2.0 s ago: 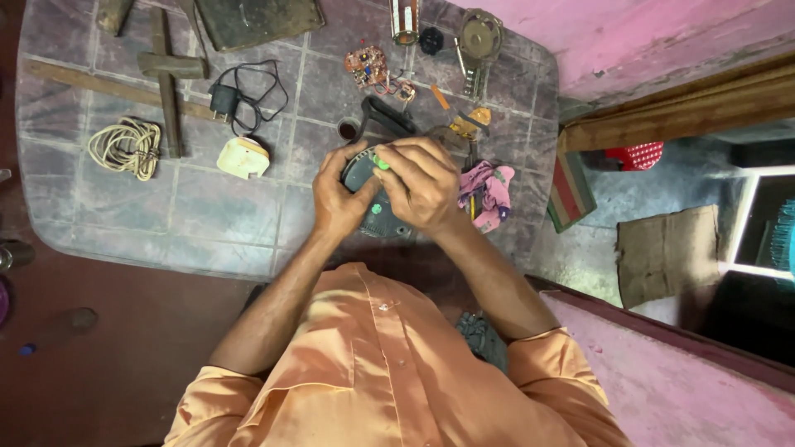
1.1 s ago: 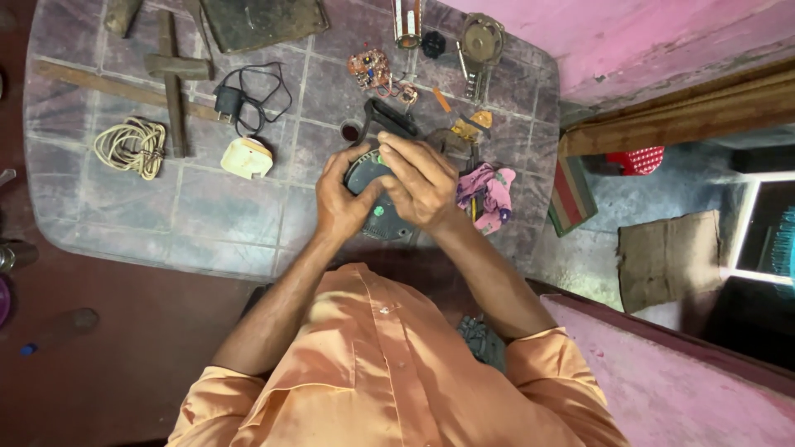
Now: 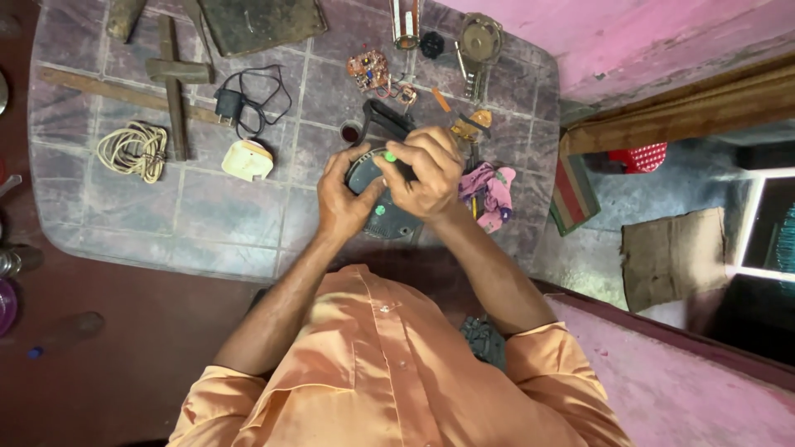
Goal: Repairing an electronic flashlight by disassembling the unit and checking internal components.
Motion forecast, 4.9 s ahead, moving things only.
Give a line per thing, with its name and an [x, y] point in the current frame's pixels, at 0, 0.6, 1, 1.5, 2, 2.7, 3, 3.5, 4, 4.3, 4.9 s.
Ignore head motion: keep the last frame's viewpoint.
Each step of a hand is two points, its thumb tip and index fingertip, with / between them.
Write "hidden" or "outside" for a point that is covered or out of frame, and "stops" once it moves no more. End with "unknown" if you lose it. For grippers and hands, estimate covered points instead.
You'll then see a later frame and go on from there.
red lantern flashlight with black handle: [380, 194] [381, 192] [384, 196] [382, 194] [382, 194] [389, 200] [391, 203] [367, 207] [370, 182] [378, 190] [372, 188]
green-handled screwdriver: [389, 156] [382, 155] [384, 158] [386, 163] [400, 170] [457, 178] [442, 186] [424, 210] [411, 172] [408, 173] [403, 175]
left hand: [382, 180]/[366, 147] [386, 177]/[367, 147] [387, 184]/[373, 149] [383, 183]/[367, 149] [383, 185]/[369, 151] [388, 197]/[374, 160] [387, 200]/[375, 164] [345, 205]/[317, 168] [366, 215]/[340, 149] [365, 214]/[361, 154] [369, 226]/[353, 158]
right hand: [377, 155]/[386, 142] [386, 154]/[384, 137] [379, 143]/[395, 139] [383, 165]/[386, 149] [384, 164]/[407, 172] [473, 180]/[486, 163] [450, 189]/[465, 172] [415, 183]/[412, 196] [393, 196]/[390, 171] [390, 189]/[390, 161] [382, 218]/[381, 161]

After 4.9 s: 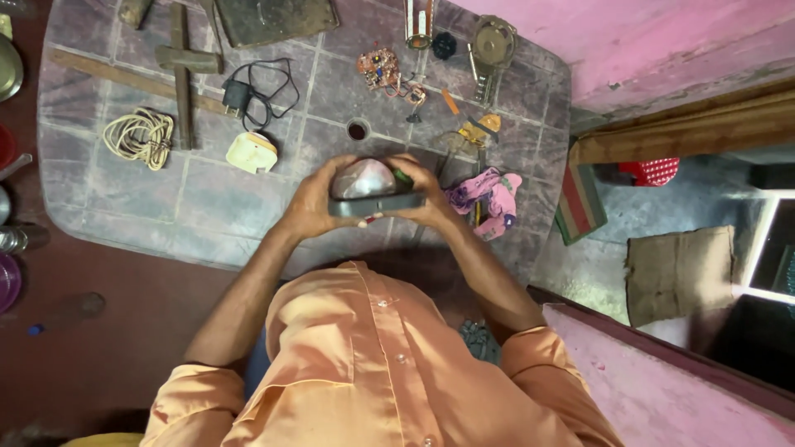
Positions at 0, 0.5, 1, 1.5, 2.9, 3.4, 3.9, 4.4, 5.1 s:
red lantern flashlight with black handle: [370, 189] [373, 190] [373, 191] [380, 176] outside outside outside [386, 7] [367, 31]
green-handled screwdriver: [402, 176] [401, 167] [402, 177] hidden hidden hidden hidden outside [400, 137]
left hand: [365, 226]/[352, 157] [370, 231]/[358, 155] [369, 229]/[361, 161] [380, 199]/[368, 137] [287, 244]/[263, 214] [296, 247]/[271, 213] [308, 246]/[280, 211] [309, 241]/[280, 208] [315, 241]/[283, 212]
right hand: [379, 219]/[380, 161] [370, 217]/[381, 154] [371, 220]/[383, 161] [371, 204]/[393, 143] outside outside outside [397, 18]/outside [382, 196]/[375, 183]

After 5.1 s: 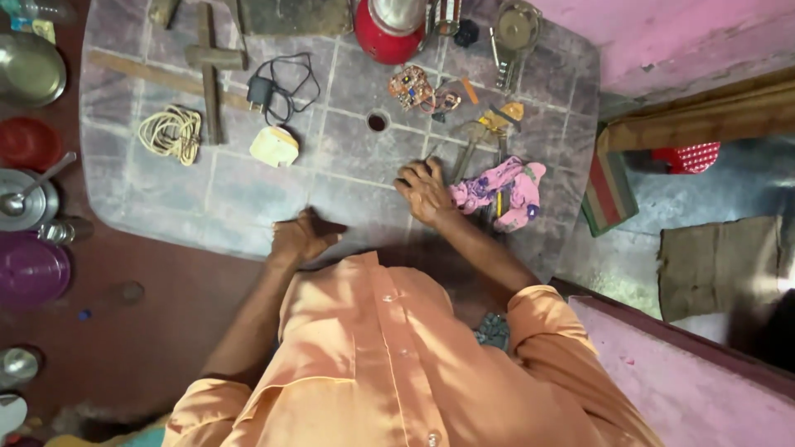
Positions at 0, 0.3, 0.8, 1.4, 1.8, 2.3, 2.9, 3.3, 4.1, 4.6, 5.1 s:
green-handled screwdriver: [421, 134] [411, 177] [411, 177] [379, 184] [362, 207] [371, 190] [371, 183] [370, 184] [367, 185] [366, 187] [370, 179]
circuit board with wires: [412, 87] [412, 87] [412, 87] [412, 87] [396, 119] [494, 58] [447, 62] [439, 58] stops
small ribbed metal part: [504, 76] [504, 76] [504, 76] [504, 76] [504, 76] [504, 76] [504, 76] [506, 73] [509, 84] [510, 93] [510, 93]
left hand: [339, 241]/[307, 213] [326, 243]/[298, 208] [385, 217]/[379, 189] [372, 220]/[372, 194] [355, 256]/[353, 218] [360, 215]/[360, 210] [358, 211]/[361, 204] [356, 210]/[359, 205] [352, 209]/[356, 204] [353, 211]/[354, 206] [356, 203]/[359, 198]
right hand: [404, 193]/[396, 181] [411, 209]/[410, 196] [447, 232]/[449, 230] [419, 135]/[431, 102] [388, 129]/[400, 100] [479, 53]/[497, 34] [435, 82]/[455, 47] [484, 81]/[511, 71] [518, 90]/[518, 86] [523, 99]/[523, 99] [491, 58]/[537, 14]

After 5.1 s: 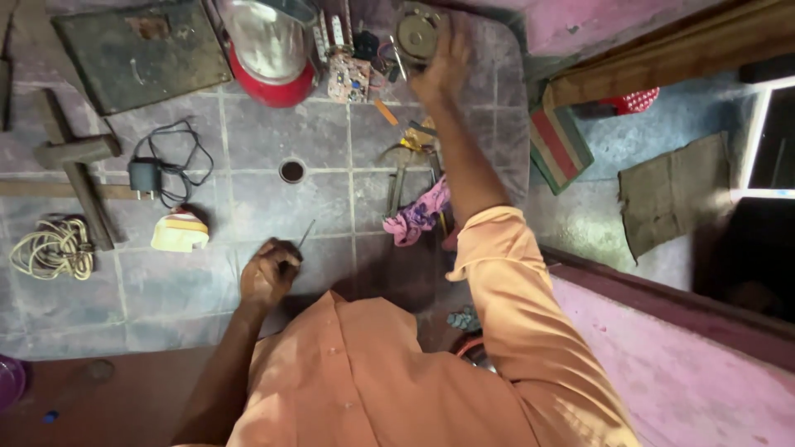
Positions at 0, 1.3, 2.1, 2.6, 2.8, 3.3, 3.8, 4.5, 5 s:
green-handled screwdriver: [303, 238] [308, 237] [302, 209] [283, 219] stops
circuit board with wires: [349, 78] [405, 60] [340, 179] [327, 224] [318, 225] [285, 224] [337, 230] [415, 100] [423, 74]
round metal speaker: [420, 34] [454, 69] [383, 193] [359, 230] [366, 223] [349, 223] [353, 233] stops
small toothed metal disc: hidden [460, 74] [391, 205] [363, 244] [373, 239] hidden hidden hidden hidden
flat metal strip: hidden [463, 47] [391, 182] [357, 223] [365, 218] hidden hidden hidden hidden
left hand: [294, 265]/[296, 261] [299, 264]/[299, 261] [289, 241]/[288, 230] [331, 235]/[337, 230] [306, 224]/[314, 221] [222, 220]/[242, 211] [289, 236]/[303, 228] [312, 236]/[283, 207] [314, 269]/[280, 222]
right hand: [408, 65]/[446, 12] [482, 49]/[448, 48] [407, 176]/[374, 174] [381, 225]/[346, 226] [382, 211]/[364, 214] [339, 262]/[346, 213] [326, 268]/[342, 192] [430, 93]/[437, 84] [426, 51]/[460, 28]

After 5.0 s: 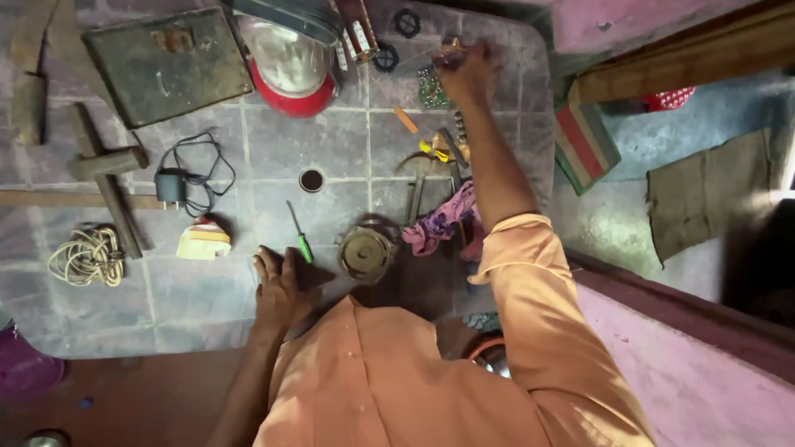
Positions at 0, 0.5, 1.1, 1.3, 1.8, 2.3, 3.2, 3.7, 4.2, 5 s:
round metal speaker: [365, 252] [365, 252] [365, 252] [366, 238] [354, 239] [331, 242] [330, 254] [324, 257] [324, 256] [323, 267]
small toothed metal disc: hidden hidden hidden hidden [348, 272] [336, 283] [328, 295] [350, 244] [375, 229] [356, 229]
flat metal strip: hidden hidden hidden hidden [366, 215] [350, 222] hidden hidden [351, 229] [347, 234]
left hand: [322, 293]/[288, 248] [326, 294]/[284, 253] [332, 298]/[283, 253] [332, 302]/[285, 254] [340, 275]/[332, 248] [318, 277]/[304, 255] [332, 284]/[315, 250] [319, 278]/[301, 254] [253, 260]/[266, 263] [334, 291]/[308, 262]
right hand: [437, 66]/[473, 40] [376, 80]/[385, 27] [351, 260]/[352, 208] [369, 276]/[354, 233] [371, 245]/[347, 237] [383, 240]/[382, 237] [338, 283]/[325, 248] [359, 224]/[354, 219] [387, 213]/[374, 211] [349, 253]/[349, 249]

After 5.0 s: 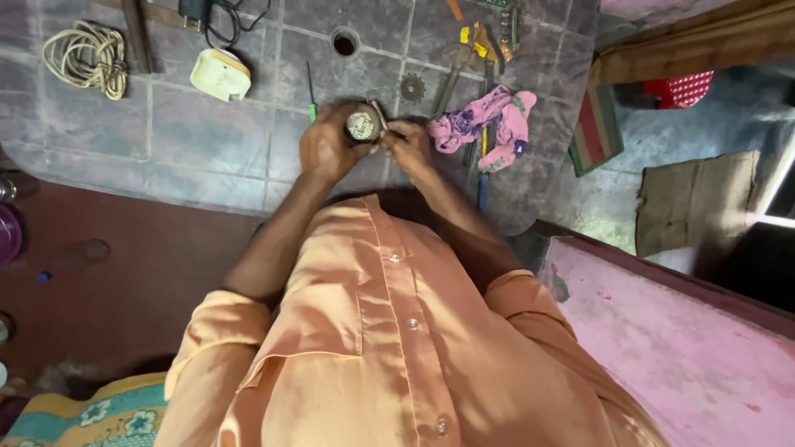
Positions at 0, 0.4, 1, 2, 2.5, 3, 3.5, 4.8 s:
round metal speaker: [361, 124] [361, 125] [356, 120] [356, 120] [355, 115] [351, 121] [357, 119] [341, 102]
flat metal strip: [380, 118] [396, 134] [436, 106] hidden hidden hidden [417, 151] [412, 134]
left hand: [370, 148]/[353, 107] [366, 144]/[356, 109] [303, 155]/[306, 133] [311, 134]/[311, 130] [354, 136]/[342, 121] [346, 152]/[316, 114] [326, 140]/[312, 121] [322, 100]/[336, 100]
right hand: [381, 133]/[380, 131] [404, 144]/[392, 145] [435, 127]/[423, 117] [386, 123]/[385, 115] [348, 169]/[360, 114] [369, 149]/[382, 123] [411, 156]/[414, 145] [410, 159]/[410, 139]

